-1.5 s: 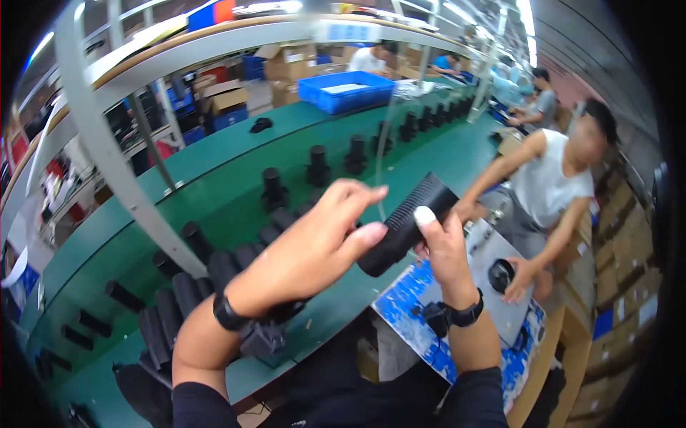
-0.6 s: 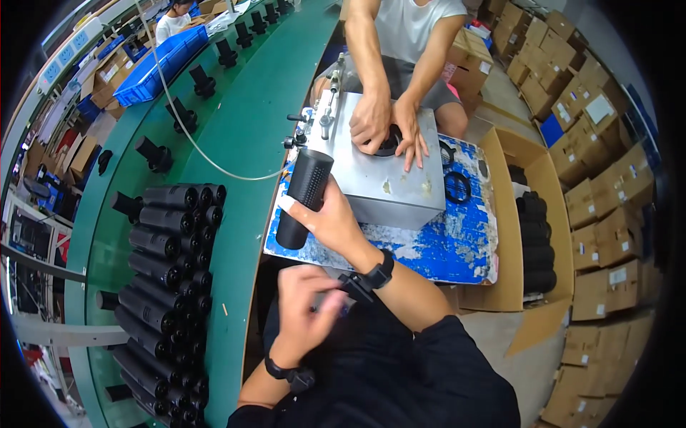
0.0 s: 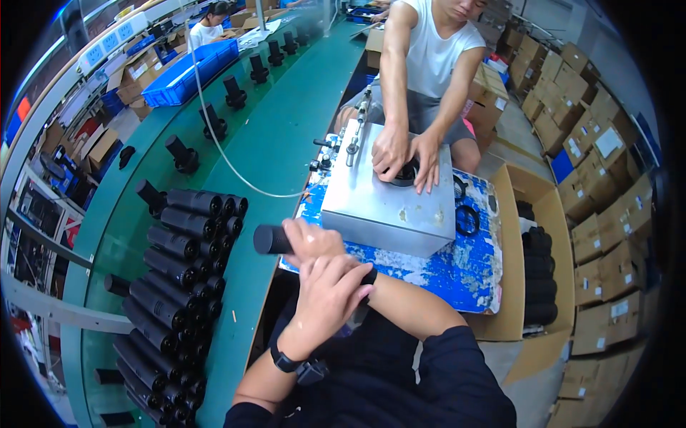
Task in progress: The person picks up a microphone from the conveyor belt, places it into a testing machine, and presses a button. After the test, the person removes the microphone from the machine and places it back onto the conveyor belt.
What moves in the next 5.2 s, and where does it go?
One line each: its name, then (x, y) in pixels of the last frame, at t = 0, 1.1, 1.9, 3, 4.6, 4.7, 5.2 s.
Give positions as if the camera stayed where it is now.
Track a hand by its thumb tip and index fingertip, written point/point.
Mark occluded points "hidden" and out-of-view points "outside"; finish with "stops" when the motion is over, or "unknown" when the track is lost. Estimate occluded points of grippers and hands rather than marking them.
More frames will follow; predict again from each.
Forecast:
black cylindrical microphone: (281, 240) (297, 210) (287, 223) (326, 252) (420, 156) (417, 152) (407, 156)
left hand: (369, 288)/(364, 269) (368, 293)/(346, 277) (354, 293)/(341, 284) (363, 305)/(362, 282) (318, 160)/(319, 150) (318, 150)/(318, 144) (325, 142)/(322, 144)
right hand: (287, 256)/(292, 226) (280, 221)/(308, 199) (272, 228)/(296, 205) (367, 225)/(303, 222) (417, 151)/(421, 150) (408, 152)/(418, 144) (396, 163)/(411, 147)

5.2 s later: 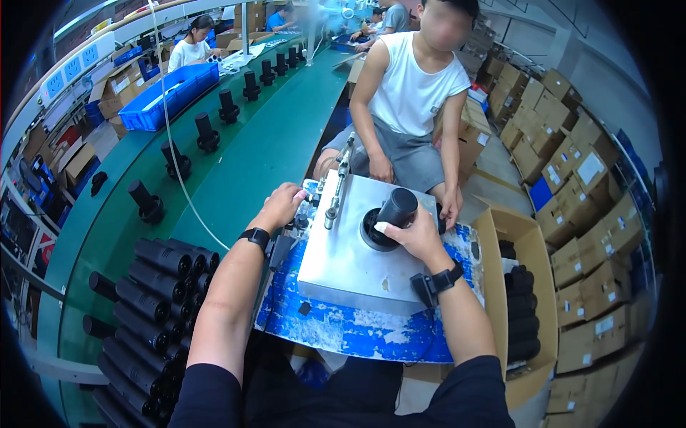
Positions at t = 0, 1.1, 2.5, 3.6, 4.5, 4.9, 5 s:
black cylindrical microphone: (392, 215) (460, 143) hidden (138, 218) stops
black cylindrical microphone: (103, 286) (103, 286) (80, 241) (329, 355) (346, 344) (412, 213) (404, 212)
left hand: (303, 193)/(300, 193) (196, 230)/(191, 207) (69, 249)/(54, 206) (314, 381)/(311, 362) (310, 377)/(310, 358) (305, 374)/(309, 359) (300, 374)/(303, 360)
right hand: (381, 226)/(397, 206) (459, 141)/(459, 132) (113, 257)/(117, 220) (332, 359)/(331, 354) (362, 340)/(359, 328) (413, 210)/(424, 200) (400, 209)/(415, 199)

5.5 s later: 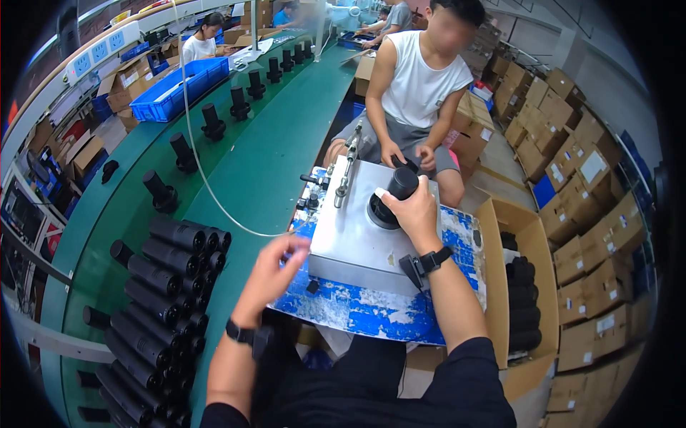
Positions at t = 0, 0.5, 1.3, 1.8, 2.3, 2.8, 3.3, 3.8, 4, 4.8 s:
black cylindrical microphone: (396, 193) (394, 198) (476, 98) (143, 191) (155, 192) stops
black cylindrical microphone: (121, 253) (121, 253) (132, 242) (140, 236) (111, 221) (318, 265) (377, 306) (381, 295) (424, 205) (394, 193)
left hand: (304, 255)/(307, 247) (317, 173)/(314, 174) (160, 191)/(158, 181) (136, 243)/(135, 226) (104, 221)/(96, 197) (282, 328)/(275, 275) (332, 327)/(332, 308) (336, 331)/(327, 305) (328, 324)/(324, 303) (305, 209)/(305, 202)
right hand: (382, 194)/(410, 185) (387, 204)/(399, 184) (476, 98)/(473, 85) (137, 193)/(140, 167) (138, 201)/(132, 179) (304, 285)/(307, 252) (386, 306)/(374, 302) (412, 282)/(398, 278) (433, 207)/(435, 199) (384, 189)/(413, 182)

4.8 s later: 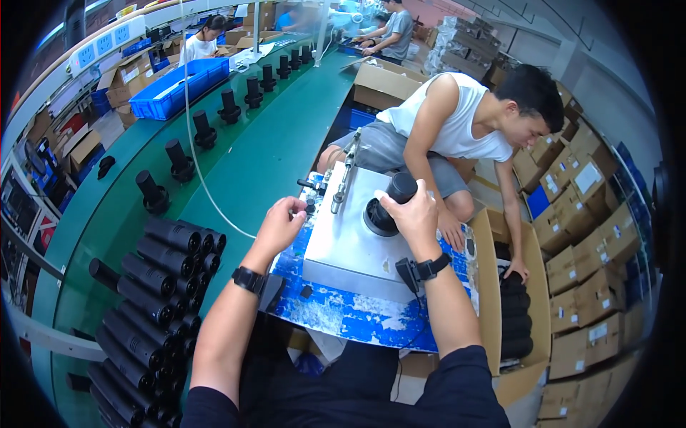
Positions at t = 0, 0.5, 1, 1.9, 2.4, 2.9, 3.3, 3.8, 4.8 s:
black cylindrical microphone: (392, 200) (443, 165) (392, 202) (398, 188) (410, 203) (391, 200) (395, 202) (395, 204) (126, 186)
black cylindrical microphone: (104, 274) (104, 274) (104, 274) (104, 274) (104, 274) (104, 274) (104, 274) (104, 274) (137, 244)
left hand: (304, 213)/(304, 206) (369, 232)/(376, 223) (383, 230)/(379, 226) (386, 232)/(387, 227) (278, 215)/(280, 208) (297, 190)/(296, 183) (305, 183)/(303, 174) (314, 182)/(310, 178) (135, 237)/(130, 218)
right hand: (383, 195)/(411, 190) (429, 167)/(445, 153) (386, 214)/(394, 185) (396, 187)/(406, 161) (403, 197)/(422, 189) (377, 199)/(407, 192) (382, 207)/(399, 188) (386, 212)/(398, 192) (131, 179)/(139, 152)

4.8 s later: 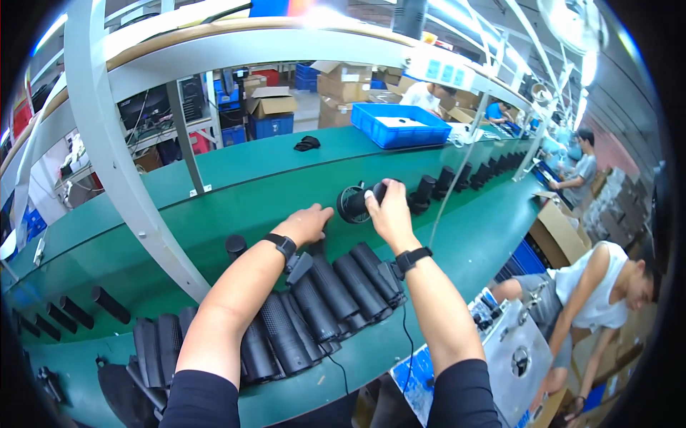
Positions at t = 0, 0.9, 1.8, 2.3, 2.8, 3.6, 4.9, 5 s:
black cylindrical microphone: (316, 242) (507, 383) outside outside outside outside (449, 427) outside
black cylindrical microphone: hidden hidden (248, 409) (248, 408) outside (168, 349) hidden hidden
left hand: (320, 236)/(327, 217) (501, 390)/(517, 361) outside outside/(233, 412) outside/(243, 412) (162, 305)/(159, 289) (189, 396)/(184, 379) (377, 423)/(382, 416)
right hand: (367, 195)/(388, 179) (450, 383)/(482, 357) outside outside outside outside/(424, 419) outside/(458, 420) outside/(477, 418)

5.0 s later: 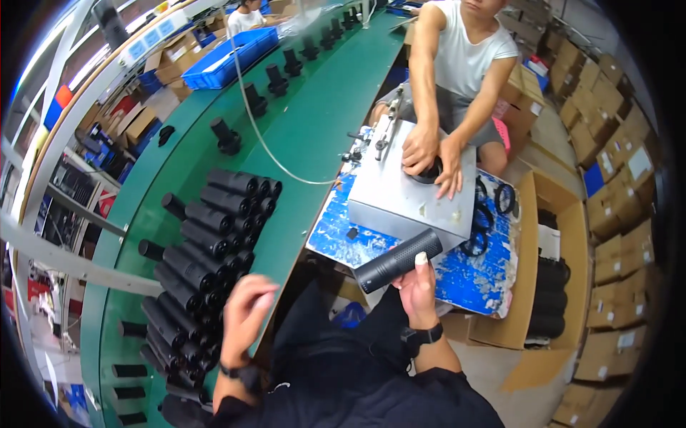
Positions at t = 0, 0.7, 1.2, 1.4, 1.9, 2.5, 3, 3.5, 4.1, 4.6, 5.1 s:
black cylindrical microphone: (398, 261) (440, 186) (424, 149) stops
left hand: (269, 297)/(273, 289) (358, 250)/(364, 240) (336, 242)/(342, 238) (340, 231)/(345, 228) (346, 140)/(345, 136) (350, 139)/(349, 139) (352, 139)/(350, 139) stops
right hand: (421, 254)/(406, 246) (437, 185)/(443, 179) (414, 150)/(439, 138) (408, 153)/(436, 145) (413, 162)/(431, 142) (417, 164)/(433, 146) (417, 161)/(435, 144) (415, 161)/(433, 142) (415, 156)/(434, 143) (414, 159)/(431, 142) (418, 163)/(426, 142)

